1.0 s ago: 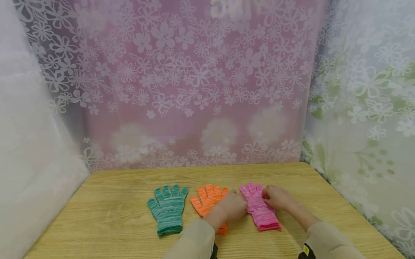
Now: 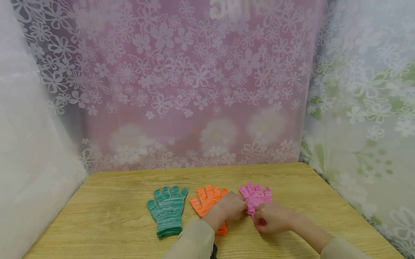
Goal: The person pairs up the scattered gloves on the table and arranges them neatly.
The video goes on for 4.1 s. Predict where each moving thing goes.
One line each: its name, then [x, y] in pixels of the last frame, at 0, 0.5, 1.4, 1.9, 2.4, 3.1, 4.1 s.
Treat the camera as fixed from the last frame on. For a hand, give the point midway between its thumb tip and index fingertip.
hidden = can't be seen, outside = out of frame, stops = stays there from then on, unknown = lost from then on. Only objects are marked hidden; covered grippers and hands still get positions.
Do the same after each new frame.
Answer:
left hand: [247, 212] [247, 212] [245, 195] [253, 204] [251, 205] [255, 205] [256, 216]
right hand: [264, 225] [264, 229] [274, 193] [269, 196] [271, 196] [267, 189] [266, 194]

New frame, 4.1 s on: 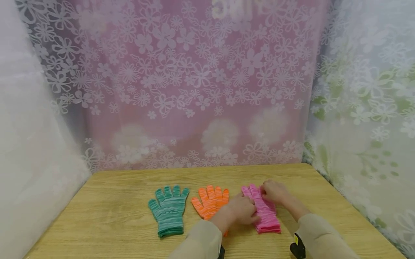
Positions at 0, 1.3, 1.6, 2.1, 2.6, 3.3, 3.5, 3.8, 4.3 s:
left hand: [257, 216] [262, 221] [264, 232] [263, 234] stops
right hand: [268, 195] [271, 192] [269, 192] [261, 192] [260, 193] stops

